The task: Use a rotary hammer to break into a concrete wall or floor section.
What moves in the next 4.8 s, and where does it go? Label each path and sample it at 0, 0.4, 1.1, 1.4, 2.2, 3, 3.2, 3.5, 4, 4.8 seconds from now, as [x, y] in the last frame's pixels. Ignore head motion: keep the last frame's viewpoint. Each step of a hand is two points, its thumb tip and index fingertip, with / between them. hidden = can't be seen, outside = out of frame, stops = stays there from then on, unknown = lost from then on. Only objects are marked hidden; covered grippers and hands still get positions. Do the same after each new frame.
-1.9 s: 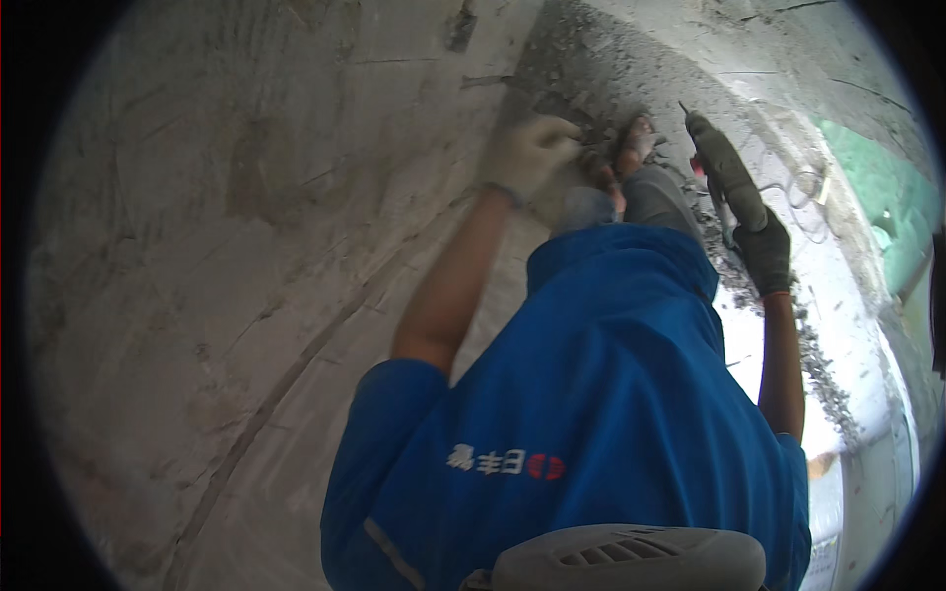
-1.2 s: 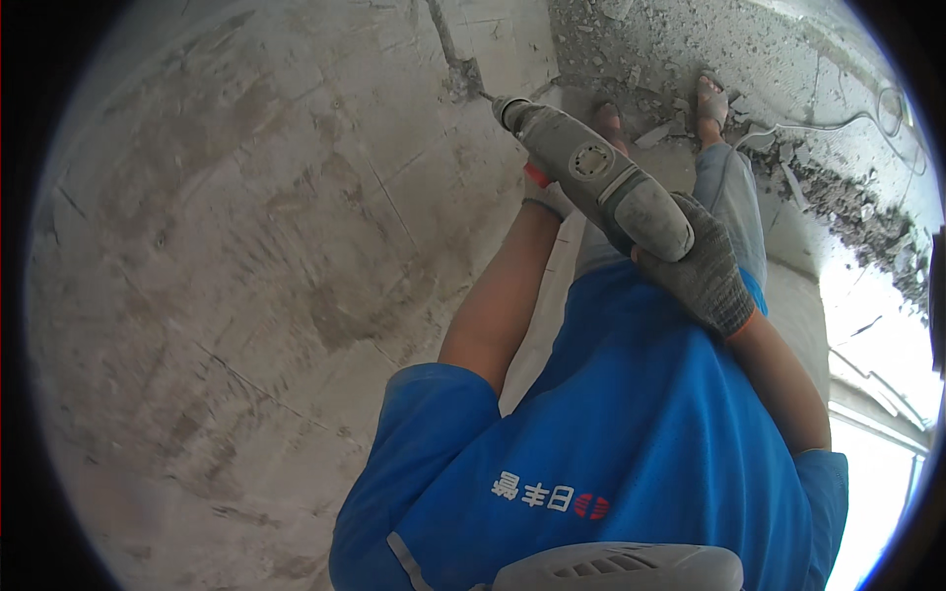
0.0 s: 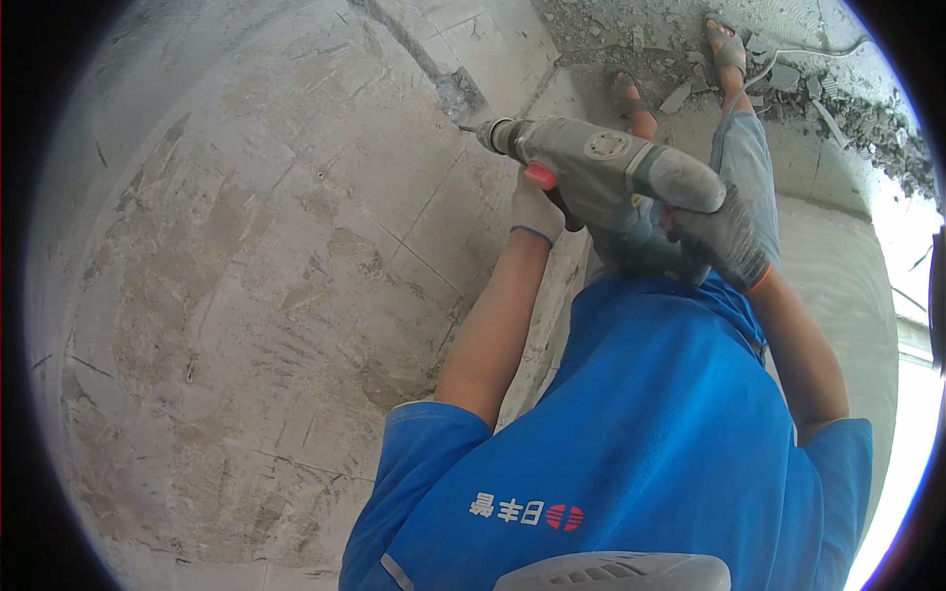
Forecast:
gray-green rotary hammer: [609, 174] [613, 150] [569, 175] [534, 185] [523, 183] [508, 189] [513, 172] [522, 165] [538, 154] [620, 146]
left hand: [525, 161]/[546, 150] [532, 145]/[547, 140] [502, 151]/[521, 136] unknown
right hand: [667, 207]/[666, 200] [682, 165]/[675, 159] [613, 221]/[612, 195] [578, 254]/[580, 220] [536, 261]/[546, 224] [536, 261]/[538, 217] [539, 245]/[538, 204] [573, 251]/[568, 200] [576, 226]/[578, 189] [692, 153]/[677, 134]

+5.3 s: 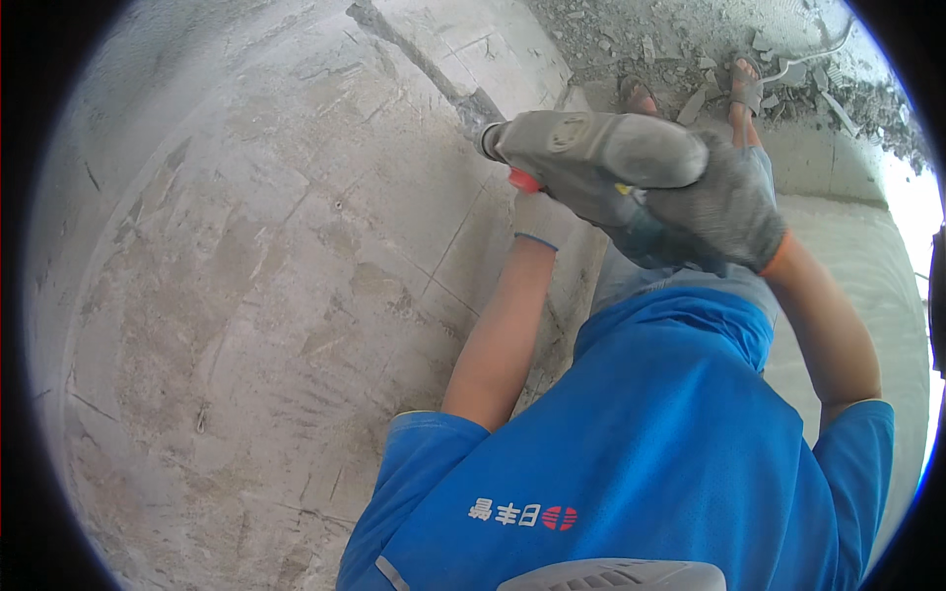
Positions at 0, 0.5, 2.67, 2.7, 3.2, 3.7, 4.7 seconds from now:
gray-green rotary hammer: [594, 170] [628, 180] [549, 221] [554, 224] [556, 228] [642, 197] [633, 142]
left hand: [576, 170]/[566, 138] [544, 156]/[561, 140] [531, 191]/[549, 178] [531, 191]/[549, 178] [542, 181]/[560, 167] [582, 175]/[592, 156] [561, 153]/[574, 155]
right hand: [636, 196]/[624, 163] [695, 195]/[699, 141] [573, 302]/[577, 253] [574, 302]/[577, 253] [579, 298]/[581, 251] [689, 251]/[688, 238] [704, 117]/[687, 113]

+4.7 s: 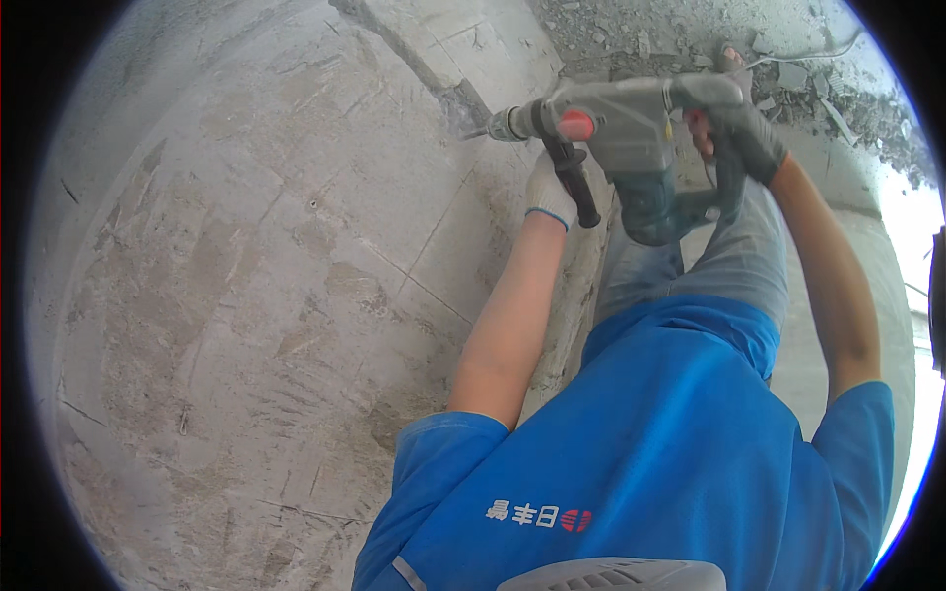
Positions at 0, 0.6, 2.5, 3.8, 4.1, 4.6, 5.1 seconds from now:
gray-green rotary hammer: [628, 139] [621, 87] [540, 123] [574, 222] [545, 217] [531, 224] [528, 209]
left hand: [554, 144]/[567, 147] [564, 123]/[561, 139] [529, 145]/[542, 125] [607, 227]/[608, 214] [570, 197]/[563, 179] [569, 209]/[565, 192] [565, 205]/[560, 186]
right hand: [704, 120]/[687, 114] [712, 25]/[692, 29] [551, 129]/[548, 111] [589, 290]/[588, 256] [572, 299]/[578, 250] [552, 300]/[551, 253] [545, 290]/[554, 233]

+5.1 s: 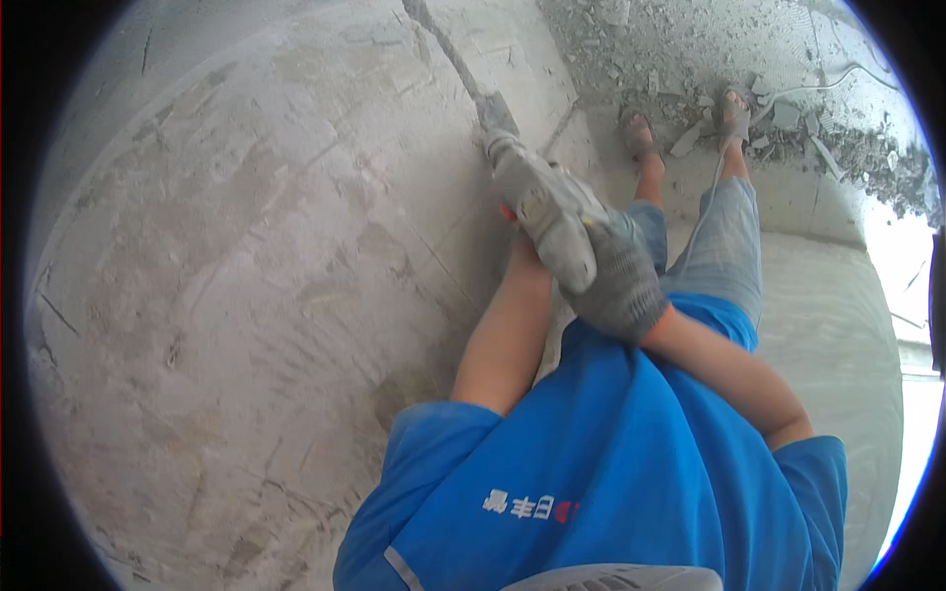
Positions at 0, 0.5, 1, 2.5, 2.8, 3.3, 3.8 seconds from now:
gray-green rotary hammer: [544, 210] [565, 218] [573, 227] [604, 197] [631, 192] [638, 191] [621, 178]
left hand: [574, 214]/[570, 197] [586, 201]/[582, 184] [579, 204]/[576, 188] [543, 171]/[552, 163] [572, 175]/[567, 181] [582, 196]/[570, 203] [562, 191]/[553, 191]
right hand: [564, 275]/[572, 225] [599, 286]/[599, 245] [598, 279]/[598, 241] [664, 228]/[660, 206] [690, 201]/[677, 198] [694, 181]/[678, 182] [692, 158]/[678, 157]

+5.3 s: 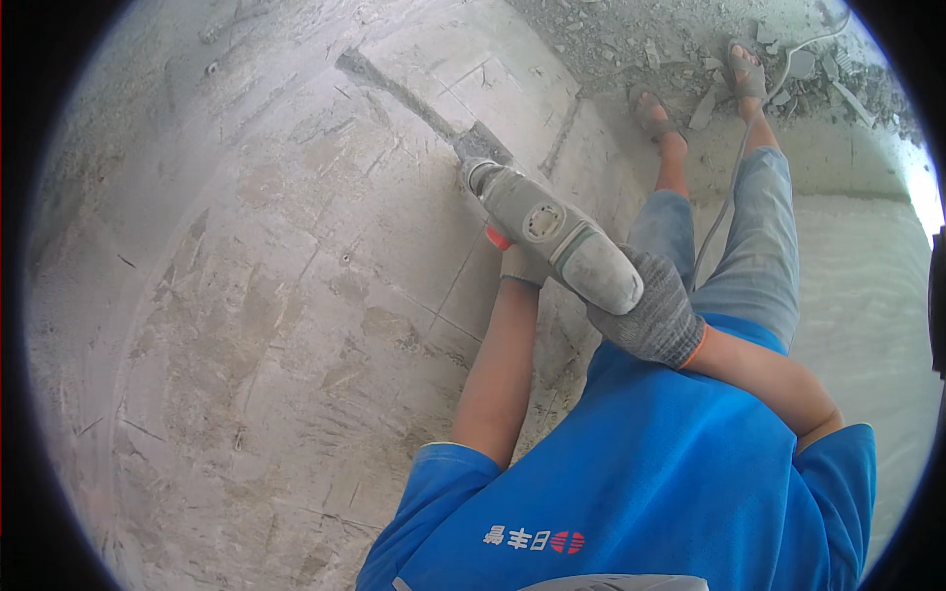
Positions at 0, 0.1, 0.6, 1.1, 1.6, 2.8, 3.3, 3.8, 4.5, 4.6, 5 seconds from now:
gray-green rotary hammer: [550, 230] [543, 230] [573, 232] [548, 236] [619, 199] [627, 138] [597, 176] [646, 172] [630, 160] [638, 165] [625, 213]
left hand: [537, 220]/[541, 203] [533, 218]/[539, 202] [528, 204]/[539, 192] [545, 216]/[543, 200] [574, 198]/[563, 184] [576, 160]/[570, 157] [544, 179]/[559, 168] [590, 192]/[584, 194] [582, 180]/[576, 183] [570, 177]/[570, 182] [582, 226]/[573, 232]
right hand: [590, 301]/[591, 257] [580, 304]/[579, 263] [617, 301]/[620, 256] [587, 301]/[584, 264] [690, 236]/[686, 225] [696, 99]/[685, 107] [659, 165]/[659, 140] [708, 142]/[696, 146] [697, 123]/[672, 136] [701, 126]/[678, 137] [664, 210]/[662, 203]

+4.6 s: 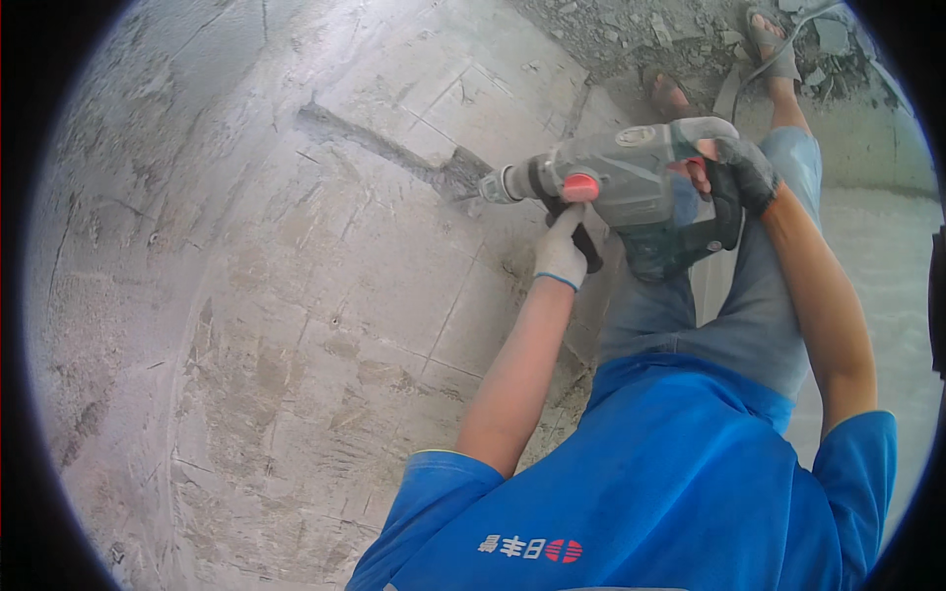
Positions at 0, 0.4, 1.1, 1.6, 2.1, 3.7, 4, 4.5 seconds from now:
gray-green rotary hammer: [636, 183] [629, 231] [623, 227] [666, 225] [650, 200] [655, 220] [641, 223] [637, 226]
left hand: [563, 196]/[567, 199] [575, 255]/[569, 259] [561, 255]/[555, 257] [607, 267]/[600, 268] [590, 250]/[585, 250] [597, 257]/[592, 260] [574, 255]/[570, 257] [566, 249]/[561, 254]
right hand: [706, 138]/[681, 148] [678, 221]/[678, 211] [665, 215]/[663, 209] [714, 211]/[722, 214] [704, 173]/[706, 157] [706, 213]/[709, 205] [695, 216]/[695, 204] [689, 218]/[694, 213]

